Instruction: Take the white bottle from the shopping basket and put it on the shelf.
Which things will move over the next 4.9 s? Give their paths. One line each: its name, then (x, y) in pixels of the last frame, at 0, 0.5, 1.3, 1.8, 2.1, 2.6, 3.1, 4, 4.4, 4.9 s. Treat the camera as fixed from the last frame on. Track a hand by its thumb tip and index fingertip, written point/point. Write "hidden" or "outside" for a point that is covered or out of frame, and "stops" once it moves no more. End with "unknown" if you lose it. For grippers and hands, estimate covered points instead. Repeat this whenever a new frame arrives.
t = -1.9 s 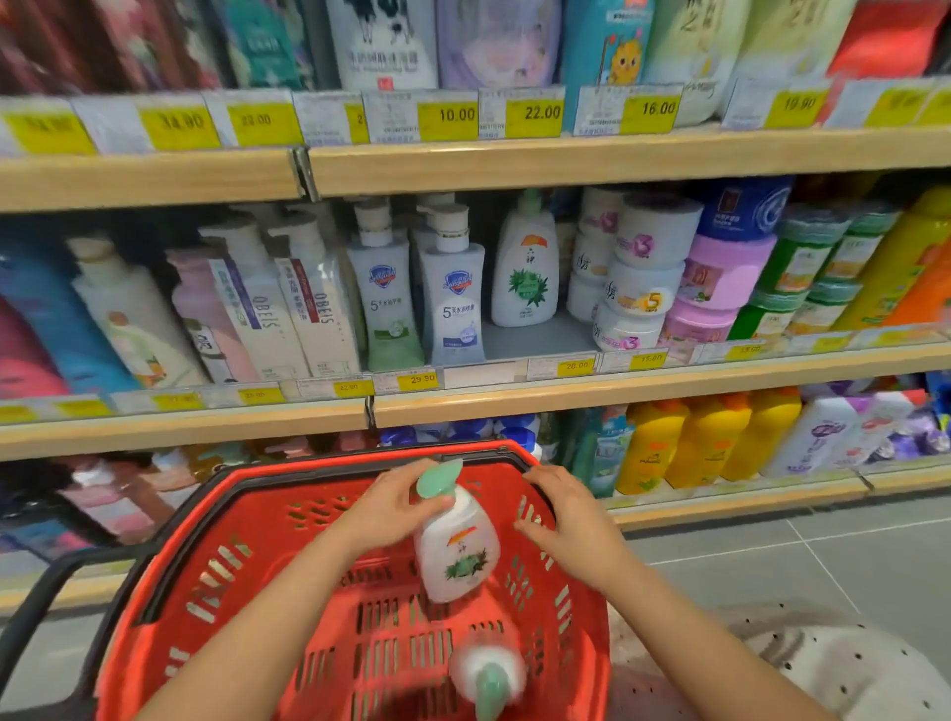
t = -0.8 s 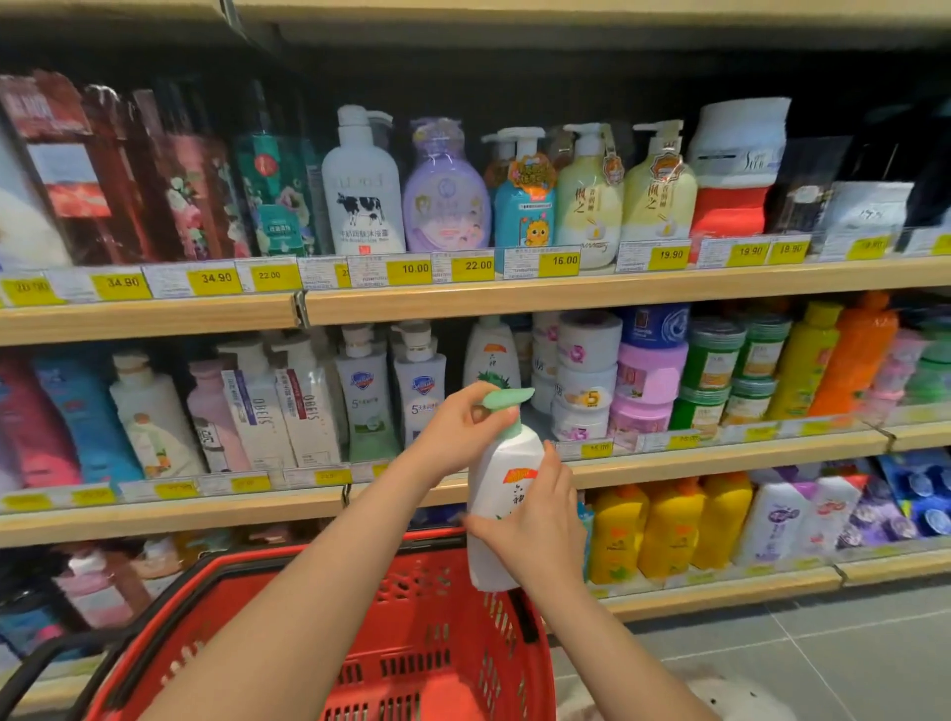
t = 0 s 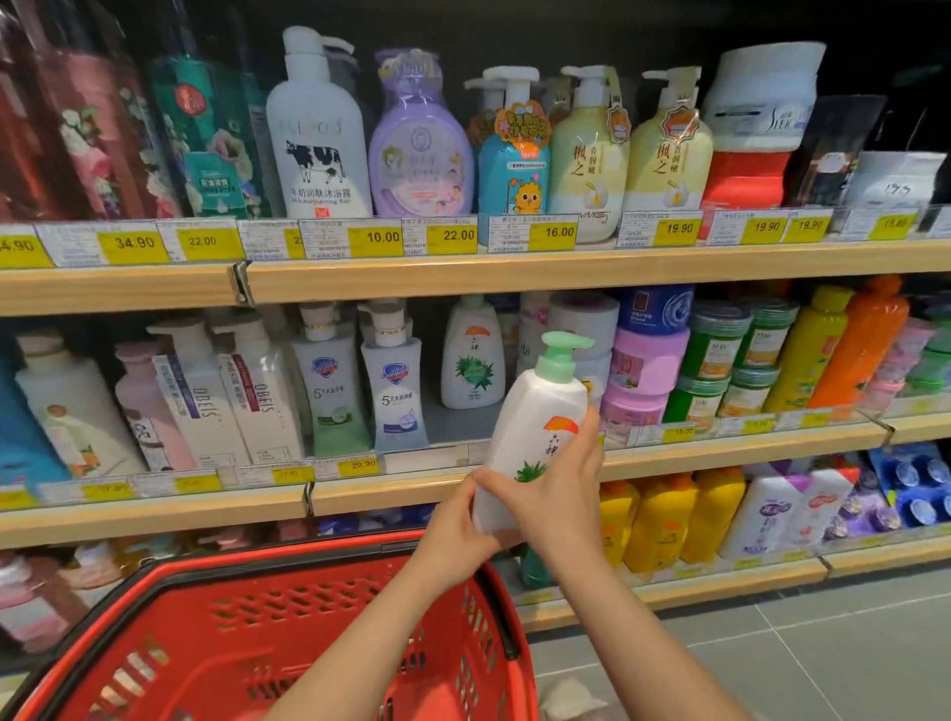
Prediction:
white bottle with green pump: (532, 439) (489, 363) (467, 364) (465, 353) stops
white bottle with green pump: outside outside outside outside outside outside outside (489, 499) (516, 447) (503, 381)
left hand: (532, 532)/(513, 476) (408, 468)/(385, 445) (402, 478)/(382, 453) (392, 489)/(380, 452) (400, 637)/(414, 588) outside (406, 685)/(411, 663) (472, 491)/(454, 418) (521, 500)/(500, 446) (509, 424)/(485, 388)
right hand: (477, 470)/(585, 395) (453, 401)/(530, 324) (434, 381)/(504, 339) (454, 394)/(498, 376) (479, 540)/(499, 498) (484, 638)/(497, 575) (479, 642)/(497, 571) (486, 541)/(502, 480) (514, 479)/(528, 428) (568, 436)/(564, 410)

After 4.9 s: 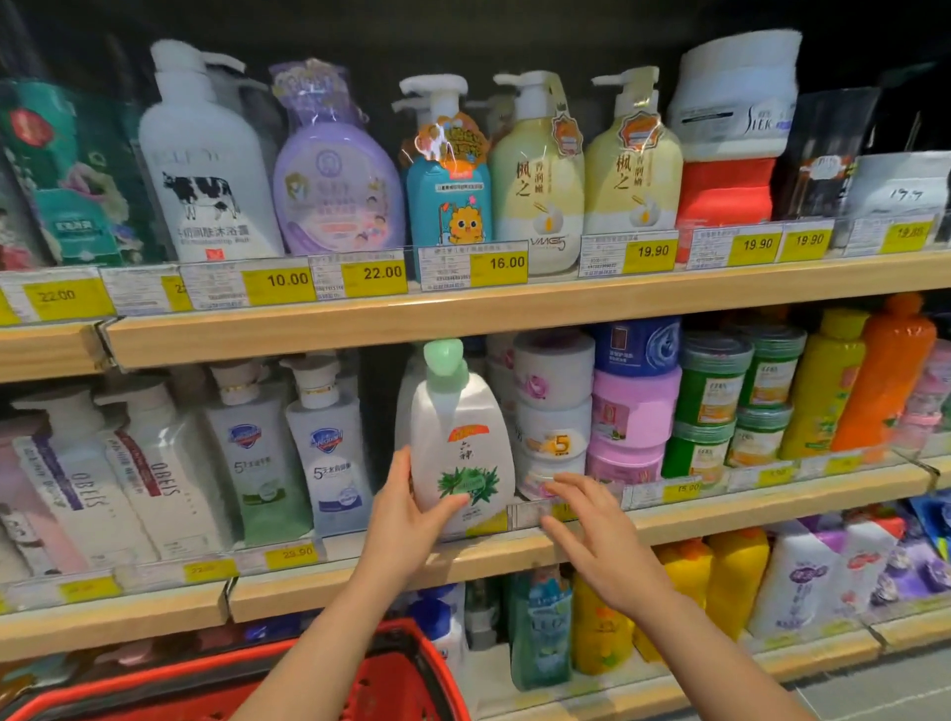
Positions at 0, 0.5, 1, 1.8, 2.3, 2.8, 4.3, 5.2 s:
white bottle with green pump: (459, 443) (479, 444) (469, 442) (453, 436) (448, 435) (445, 429) stops
blue-white Safeguard pump bottle: (330, 455) (330, 455) (330, 455) (330, 455) (330, 455) (330, 455) (330, 447) (311, 443)
left hand: (468, 496)/(438, 451) (452, 503)/(451, 432) (470, 487)/(442, 453) (447, 487)/(414, 451) (438, 491)/(408, 445) (427, 477)/(406, 454) (326, 498)/(306, 452) (237, 520)/(210, 483)
right hand: (540, 511)/(537, 474) (536, 524)/(534, 487) (535, 517)/(536, 485) (464, 477)/(486, 428) (450, 486)/(483, 421) (454, 471)/(478, 459) (340, 490)/(359, 440) (302, 478)/(322, 433)

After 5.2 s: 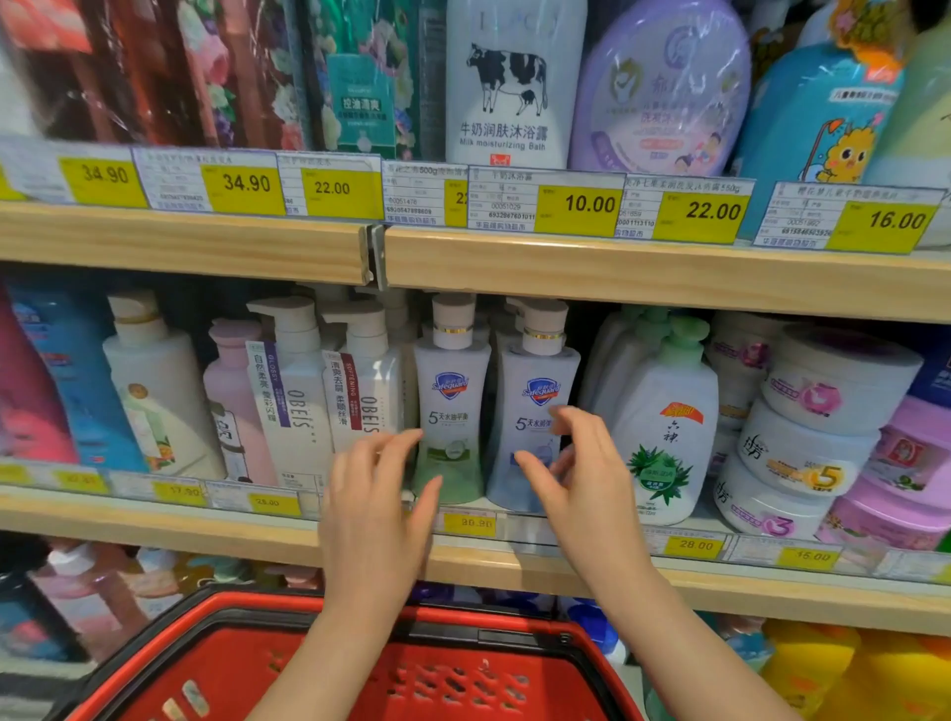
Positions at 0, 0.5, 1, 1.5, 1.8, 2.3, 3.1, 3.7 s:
left hand: (437, 476)/(418, 430) (395, 427)/(370, 356) (394, 429)/(377, 362) (477, 483)/(439, 411) (492, 464)/(418, 399) (480, 472)/(411, 401) (563, 484)/(506, 415) (558, 483)/(506, 408)
right hand: (516, 447)/(540, 401) (432, 416)/(463, 399) (438, 416)/(471, 399) (512, 435)/(563, 401) (504, 439)/(541, 427) (505, 438)/(560, 401) (626, 457)/(724, 422) (604, 445)/(690, 436)

